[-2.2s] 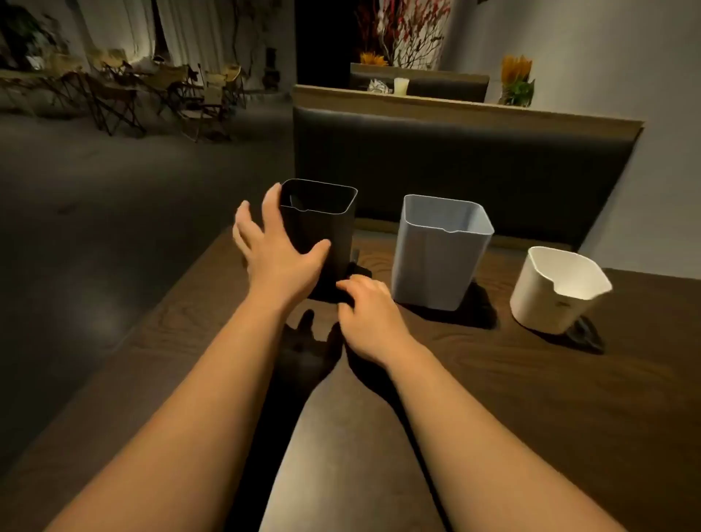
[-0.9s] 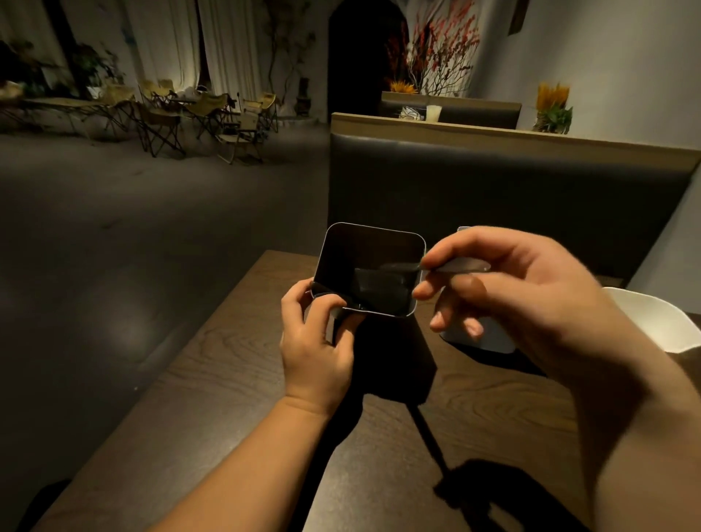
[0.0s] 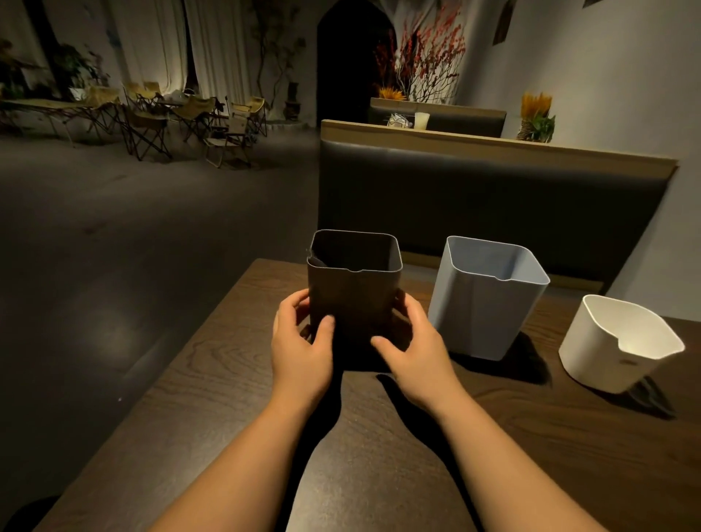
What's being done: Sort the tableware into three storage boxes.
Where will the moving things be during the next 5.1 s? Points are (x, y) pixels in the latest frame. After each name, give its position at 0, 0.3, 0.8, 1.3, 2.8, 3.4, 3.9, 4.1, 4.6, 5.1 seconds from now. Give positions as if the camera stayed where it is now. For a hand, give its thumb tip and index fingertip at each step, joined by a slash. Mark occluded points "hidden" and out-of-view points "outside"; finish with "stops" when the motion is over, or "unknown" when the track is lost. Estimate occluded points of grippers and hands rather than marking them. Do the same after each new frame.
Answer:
blue-grey storage box: (486, 297) (486, 297) (486, 297) (474, 310) (467, 299) stops
small white storage box: (617, 344) (617, 344) (617, 344) (617, 344) (617, 344) (619, 352) (608, 376) (599, 373) (594, 368) (578, 349)
black plastic fork: hidden hidden hidden (588, 278) (514, 264) stops
small clear plastic spoons: (651, 397) (651, 397) (651, 397) (651, 397) (651, 397) (644, 385) (662, 331) (674, 314) (603, 398) hidden
left hand: (330, 315)/(315, 289) (319, 319)/(292, 289) (482, 301)/(470, 255) (456, 352)/(447, 351) (489, 337)/(485, 314) (613, 372)/(609, 362) (588, 411)/(586, 399) (568, 411)/(584, 396) (567, 408)/(579, 391) (559, 371)/(569, 346)
right hand: (373, 334)/(388, 288) (395, 321)/(398, 288) (529, 373)/(530, 359) (630, 307)/(667, 304) (611, 323)/(615, 309) (651, 405)/(649, 391) outside/(700, 346) outside (624, 400)/(610, 372) (599, 391)/(604, 348)

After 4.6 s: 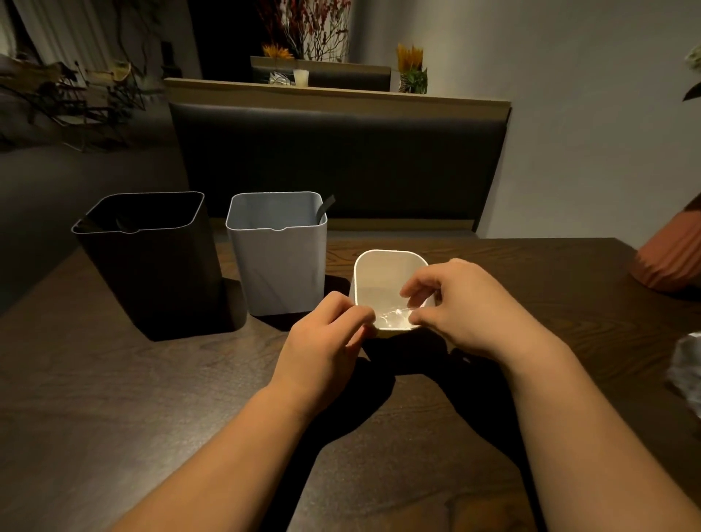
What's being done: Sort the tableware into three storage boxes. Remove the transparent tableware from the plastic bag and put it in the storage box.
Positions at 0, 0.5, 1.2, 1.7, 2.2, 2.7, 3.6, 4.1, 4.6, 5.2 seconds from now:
small white storage box: (390, 292) (387, 278) (391, 257) stops
clear plastic bag of cutlery: (687, 371) (687, 371) (687, 371) outside (482, 454) (289, 443) (275, 438) (236, 450) (246, 437) (243, 438)
light blue bag clip: hidden hidden outside (630, 418) (406, 398) (194, 379) (185, 380) (123, 369) outside (87, 315)
left hand: (368, 333)/(370, 314) (371, 301)/(374, 277) (570, 358)/(552, 318) (579, 366)/(565, 347) (331, 328)/(337, 323) (228, 365)/(245, 340) (224, 371)/(226, 331) (106, 323)/(207, 290) (98, 289)/(155, 303) (150, 296)/(150, 307)
right hand: (407, 314)/(394, 291) (403, 311)/(410, 272) (616, 324)/(620, 303) (680, 394)/(684, 379) (313, 416)/(310, 413) (272, 288)/(266, 290) (242, 295)/(257, 313) (208, 282)/(217, 280) (234, 182)/(225, 184) (218, 290)/(217, 264)

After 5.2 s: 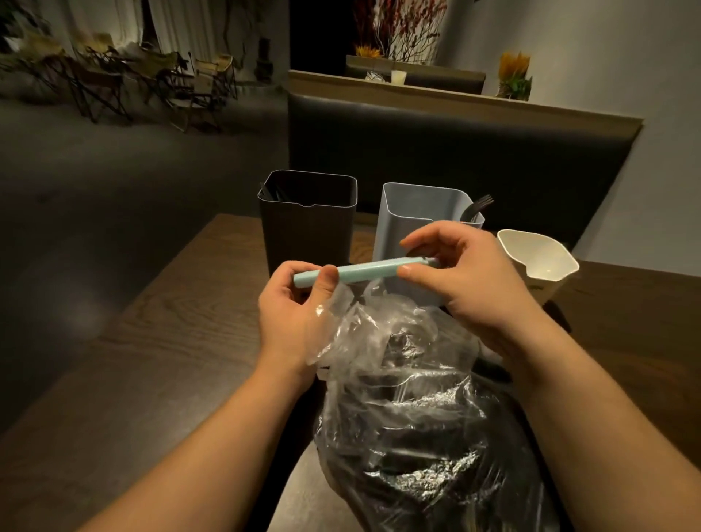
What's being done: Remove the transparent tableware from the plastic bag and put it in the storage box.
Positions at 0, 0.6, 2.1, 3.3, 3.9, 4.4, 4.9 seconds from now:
clear plastic bag of cutlery: (427, 417) (469, 468) (472, 423) (368, 419) (409, 436) (381, 421) (378, 415)
light blue bag clip: (365, 271) (690, 337) (660, 362) stops
left hand: (333, 265)/(329, 275) (369, 299)/(366, 275) (372, 357)/(395, 359) (383, 322)/(358, 295) (365, 329)/(374, 301) (419, 355)/(390, 339) (361, 479)/(378, 340)
right hand: (395, 270)/(398, 245) (695, 351)/outside (483, 432)/(479, 428) (496, 357)/(504, 340) (484, 481)/(473, 349) (440, 422)/(442, 360) (459, 474)/(435, 354)

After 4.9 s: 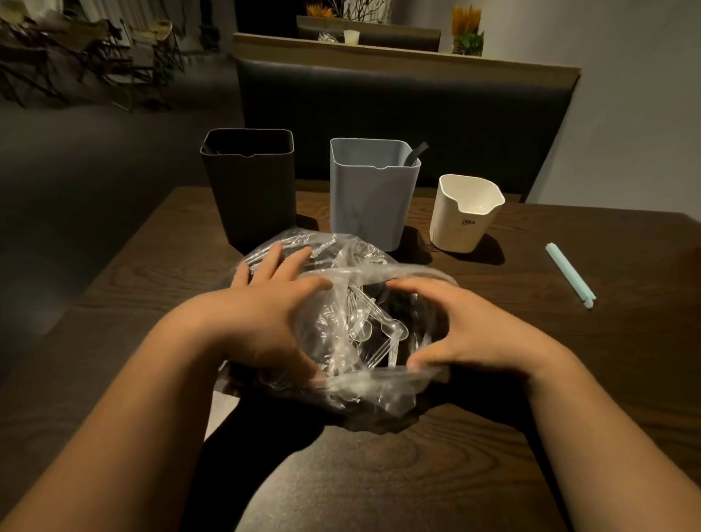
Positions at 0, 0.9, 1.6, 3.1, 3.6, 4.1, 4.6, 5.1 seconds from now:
clear plastic bag of cutlery: (334, 329) (328, 329) (340, 329) (333, 307) stops
black plastic knife: hidden hidden (416, 274) (260, 52) (260, 124) (301, 134) hidden hidden
bunch of clear plastic spoons: hidden (404, 297) (484, 216) (380, 168) (357, 189) (373, 199) (403, 237) (409, 239)
left hand: (325, 380)/(335, 276) (370, 259)/(382, 262) (398, 299)/(403, 251) (290, 97)/(287, 81) (271, 133)/(267, 136) (300, 152)/(279, 121) (353, 211)/(355, 201) (397, 272)/(400, 254)
right hand: (405, 369)/(381, 278) (418, 295)/(410, 284) (459, 249)/(457, 244) (365, 187)/(358, 183) (342, 208)/(337, 206) (363, 214)/(350, 205) (390, 259)/(373, 251) (401, 245)/(388, 236)

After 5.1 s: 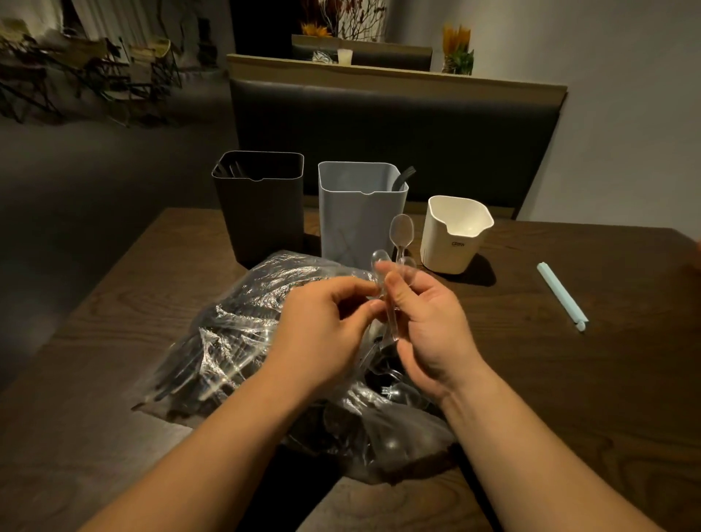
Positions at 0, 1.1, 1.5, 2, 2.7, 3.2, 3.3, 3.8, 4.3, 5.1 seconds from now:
bunch of clear plastic spoons: (394, 269) (368, 287) (368, 288) (389, 298) (378, 290) (398, 283) (398, 283) (402, 282) (399, 288) (399, 295)
left hand: (383, 302)/(386, 284) (372, 298)/(378, 274) (366, 293)/(375, 276) (384, 309)/(392, 292) (376, 307)/(378, 286) (364, 299)/(377, 278) (369, 300)/(376, 274) (373, 302)/(387, 287) (378, 303)/(394, 297) (381, 312)/(386, 306)
right hand: (386, 275)/(373, 266) (379, 287)/(361, 269) (371, 296)/(367, 286) (399, 274)/(396, 262) (378, 280)/(384, 264) (415, 267)/(424, 248) (416, 266)/(425, 250) (415, 262)/(422, 245) (417, 264)/(419, 260) (412, 271)/(411, 258)

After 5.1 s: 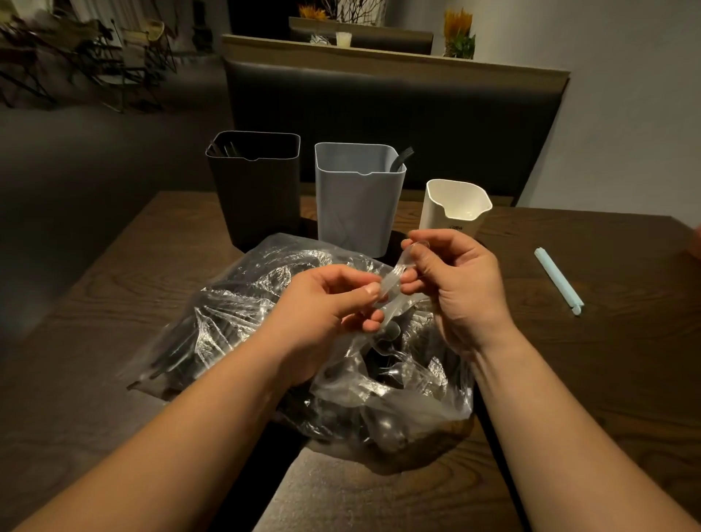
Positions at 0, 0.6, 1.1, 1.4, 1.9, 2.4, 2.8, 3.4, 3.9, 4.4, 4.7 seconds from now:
clear plastic bag of cutlery: (301, 351) (301, 351) (301, 351) (301, 351) (301, 351) (336, 346) (325, 345) (315, 338) (316, 341) stops
bunch of clear plastic spoons: (395, 274) (394, 272) (456, 195) (487, 190) hidden hidden hidden hidden hidden hidden hidden
clear plastic spoon: hidden hidden hidden hidden hidden hidden (389, 350) (398, 325) (399, 324) (432, 282) (426, 256)
clear plastic utensil: hidden hidden hidden hidden hidden hidden hidden hidden (373, 343) (379, 341) (358, 246)
left hand: (377, 291)/(383, 286) (375, 292)/(387, 285) (421, 220)/(428, 218) (420, 224)/(429, 226) (399, 228)/(406, 229) (387, 356)/(355, 345) (341, 360)/(360, 334) (389, 336)/(361, 335) (392, 349)/(366, 343) (381, 323)/(382, 312) (376, 261)/(377, 248)
right hand: (409, 250)/(408, 237) (414, 250)/(409, 240) (482, 172)/(483, 159) (504, 164)/(500, 160) (475, 192)/(472, 196) (409, 334)/(399, 326) (400, 376)/(373, 318) (403, 330)/(390, 321) (415, 301)/(408, 305) (446, 265)/(427, 262) (445, 266)/(429, 255)

